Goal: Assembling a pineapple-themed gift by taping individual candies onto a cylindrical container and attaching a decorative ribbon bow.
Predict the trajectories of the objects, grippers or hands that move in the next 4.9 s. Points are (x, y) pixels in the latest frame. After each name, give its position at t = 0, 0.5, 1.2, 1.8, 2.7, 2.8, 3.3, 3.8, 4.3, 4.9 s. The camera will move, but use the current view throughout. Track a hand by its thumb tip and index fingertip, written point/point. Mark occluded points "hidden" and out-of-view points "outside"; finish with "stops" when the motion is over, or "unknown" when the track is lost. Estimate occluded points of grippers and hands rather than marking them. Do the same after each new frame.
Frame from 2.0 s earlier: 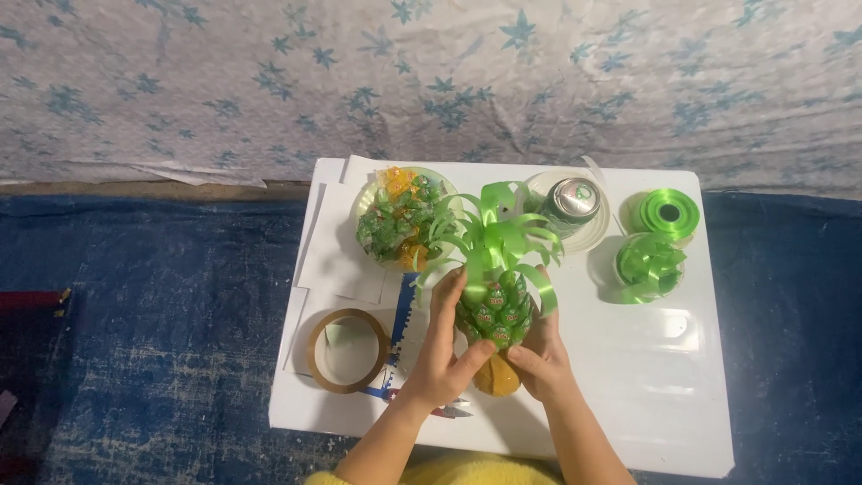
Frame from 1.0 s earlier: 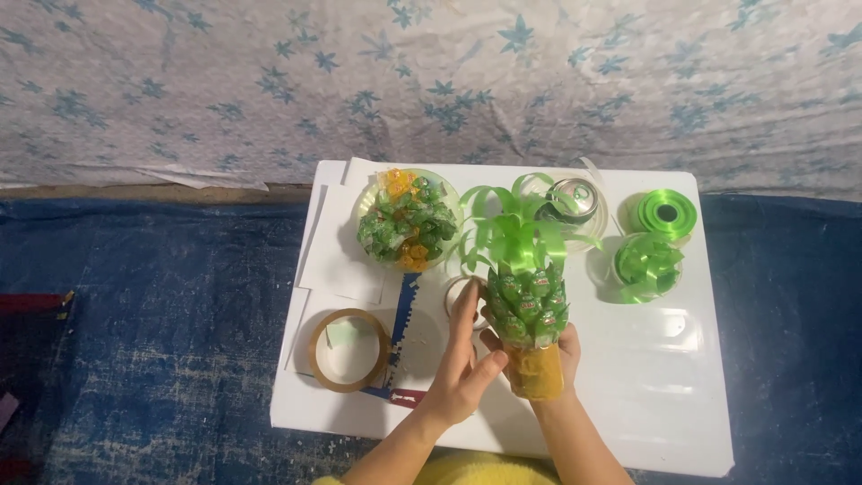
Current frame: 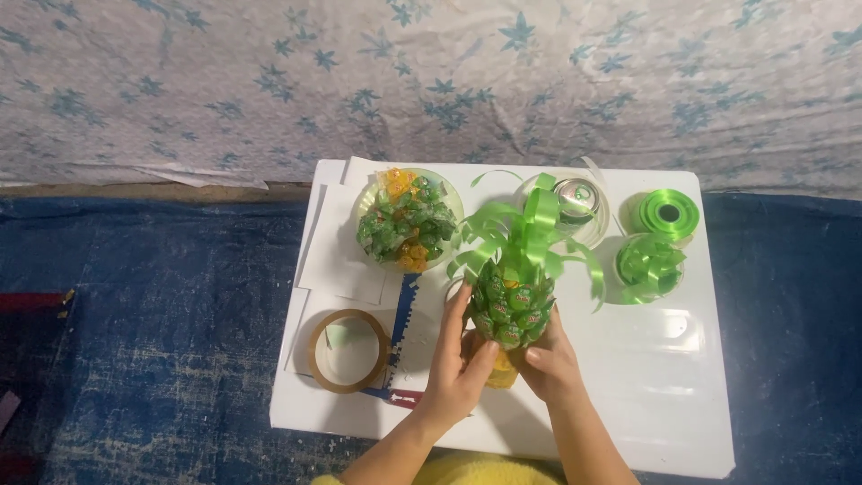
candy pineapple with green ribbon leaves: (512, 298) (484, 289) (506, 300) (489, 300) (507, 292) (511, 293) (472, 291) (486, 283) (498, 287) (491, 286)
left hand: (491, 348)/(473, 281) (492, 346)/(445, 292) (492, 357)/(454, 279) (491, 351)/(455, 283) (486, 353)/(438, 280) (486, 360)/(444, 275) (496, 351)/(435, 273) (490, 347)/(452, 264) (495, 334)/(462, 261) (471, 334)/(473, 281)
right hand: (528, 358)/(521, 284) (515, 325)/(517, 276) (532, 344)/(503, 307) (511, 353)/(515, 286) (508, 363)/(510, 307) (522, 364)/(505, 327) (501, 344)/(478, 320) (522, 326)/(491, 319) (533, 317)/(489, 322) (522, 317)/(483, 321)

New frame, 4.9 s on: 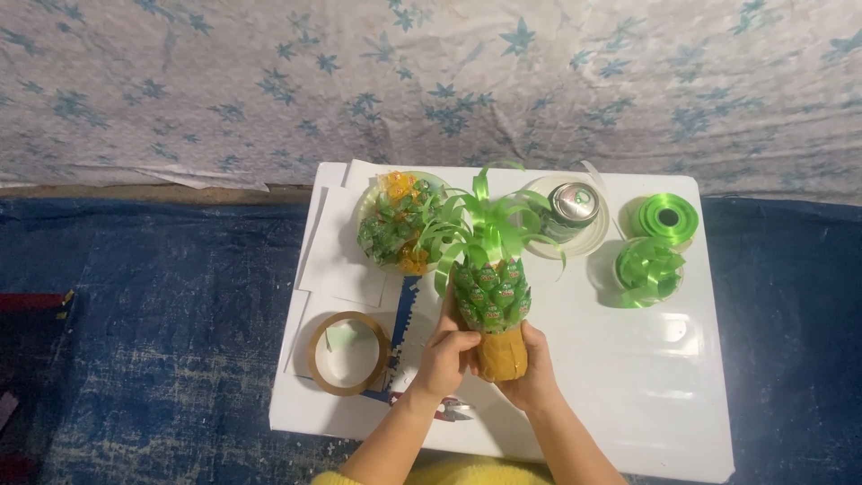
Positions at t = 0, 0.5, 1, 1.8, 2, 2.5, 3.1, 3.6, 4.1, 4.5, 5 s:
candy pineapple with green ribbon leaves: (492, 288) (511, 265) (469, 284) (481, 288) (465, 301) (454, 304) (441, 308) (489, 286) (503, 283) (560, 275) (568, 295)
left hand: (471, 336)/(474, 284) (460, 334)/(421, 273) (466, 330)/(434, 272) (438, 309)/(439, 286) (434, 320)/(436, 298) (421, 293)/(442, 279) (402, 293)/(427, 282) (472, 337)/(439, 265) (465, 345)/(440, 261) (412, 321)/(411, 282) (448, 335)/(469, 309)
right hand: (523, 320)/(484, 324) (500, 343)/(499, 295) (469, 363)/(492, 308) (474, 373)/(482, 307) (461, 387)/(478, 312) (459, 382)/(462, 317) (454, 382)/(447, 321) (492, 353)/(470, 326) (501, 350)/(486, 321) (529, 336)/(543, 291) (539, 330)/(567, 285)

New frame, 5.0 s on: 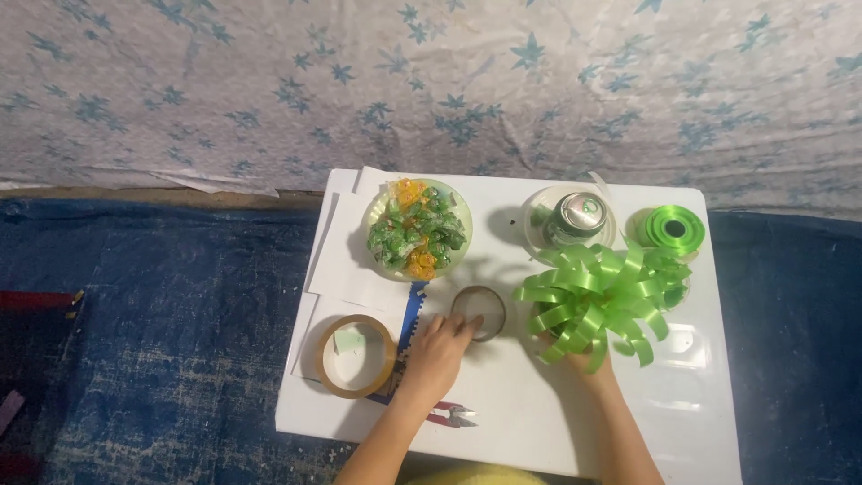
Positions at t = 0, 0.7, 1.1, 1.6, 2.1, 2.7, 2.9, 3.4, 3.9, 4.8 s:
green wrapped candy: hidden hidden hidden hidden hidden (406, 262) (436, 293) (467, 364) (488, 364) (486, 388)
left hand: (457, 343)/(478, 318) (393, 252)/(410, 223) (398, 251)/(405, 237) (396, 255)/(416, 240) (395, 258)/(421, 237) (401, 266)/(417, 258) (430, 293)/(449, 291) (465, 376)/(475, 311) (474, 378)/(472, 309) (482, 402)/(484, 342)
right hand: (548, 340)/(577, 296) (570, 352)/(595, 321) (568, 352)/(592, 324) (580, 351)/(604, 327) (581, 349)/(612, 322) (599, 353)/(601, 352) (556, 386)/(554, 394) (479, 385)/(484, 380) (498, 373)/(502, 373) (494, 400)/(487, 381)

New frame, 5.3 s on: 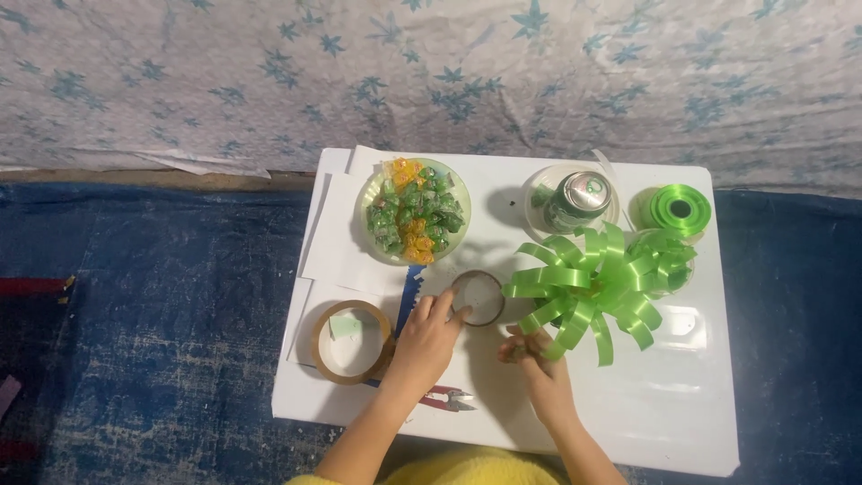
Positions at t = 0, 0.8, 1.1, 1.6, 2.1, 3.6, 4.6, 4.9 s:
green wrapped candy: (519, 352) hidden hidden hidden hidden hidden (475, 355) (474, 354)
thin white tape roll: (477, 298) (480, 338) (483, 341) (486, 338) (477, 343) (455, 293) stops
red thread snips: (436, 397) (436, 397) (441, 396) (457, 394) (479, 391) (449, 366) stops
left hand: (447, 330)/(461, 313) (425, 375)/(451, 346) (448, 410)/(458, 372) (452, 412)/(472, 382) (478, 404)/(493, 403) (455, 381)/(449, 349) (439, 358)/(440, 337) (469, 359)/(454, 317)
right hand: (521, 359)/(510, 334) (503, 362)/(495, 358) (510, 367)/(501, 365) (511, 369)/(504, 360) (504, 373)/(498, 363) (478, 349)/(474, 323) (485, 380)/(479, 305) (478, 386)/(491, 299)

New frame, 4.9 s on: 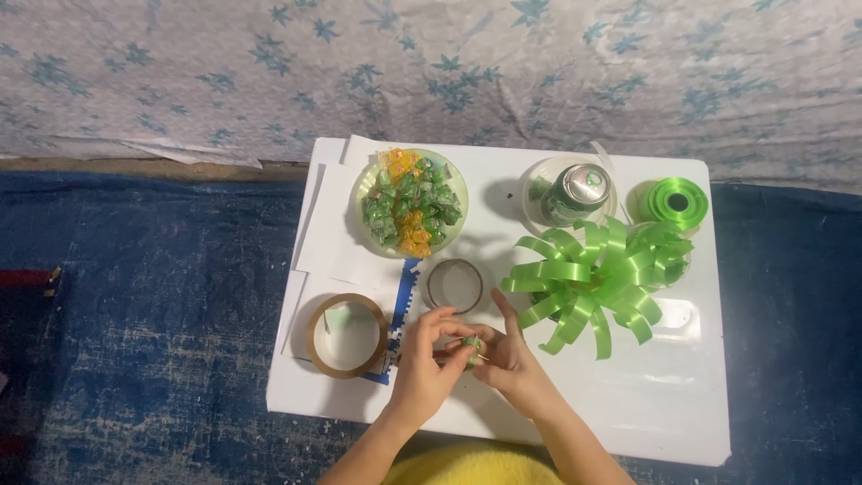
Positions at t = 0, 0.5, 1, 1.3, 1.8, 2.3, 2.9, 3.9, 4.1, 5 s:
green wrapped candy: (473, 346) (465, 339) (465, 344) (475, 324) (473, 324) (484, 328) (473, 333) (471, 339) (469, 340) (472, 334)
left hand: (467, 352)/(453, 310) (462, 349)/(432, 294) (459, 351)/(431, 290) (442, 363)/(444, 319) (460, 376)/(470, 334) (456, 369)/(468, 336) (454, 335)/(460, 324) (460, 352)/(459, 347) (456, 353)/(457, 349) (456, 345)/(455, 336)
right hand: (477, 378)/(490, 292) (471, 355)/(478, 317) (477, 355)/(466, 332) (494, 334)/(482, 319) (486, 344)/(481, 321) (491, 340)/(497, 332) (487, 343)/(479, 335) (479, 356)/(476, 346) (477, 357)/(474, 349) (484, 344)/(477, 338)

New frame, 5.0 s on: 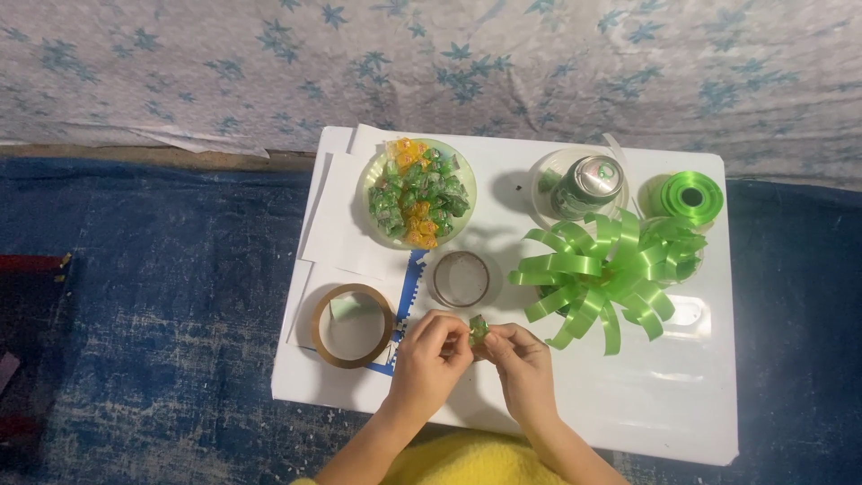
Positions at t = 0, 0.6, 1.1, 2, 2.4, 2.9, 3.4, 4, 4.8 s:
candy pineapple with green ribbon leaves: (589, 283) (589, 283) (589, 283) (589, 283) (589, 283) (586, 261) (522, 272) (520, 281) (516, 294)
green wrapped candy: (478, 329) (473, 343) (468, 339) (467, 341) (461, 329) (460, 333) (486, 344) (504, 331) hidden
left hand: (462, 340)/(461, 331) (462, 346)/(471, 312) (460, 351)/(457, 336) (466, 353)/(458, 337) (461, 343)/(452, 325) (455, 345)/(453, 325) (475, 352)/(479, 327) (493, 341)/(494, 321) (486, 351)/(501, 343)
right hand: (490, 340)/(483, 334) (491, 342)/(480, 348) (482, 355)/(478, 340) (477, 355)/(475, 347) (499, 370)/(514, 315) (551, 306)/(589, 274) (524, 331)/(517, 276) (519, 348)/(517, 281) (506, 358)/(513, 285)

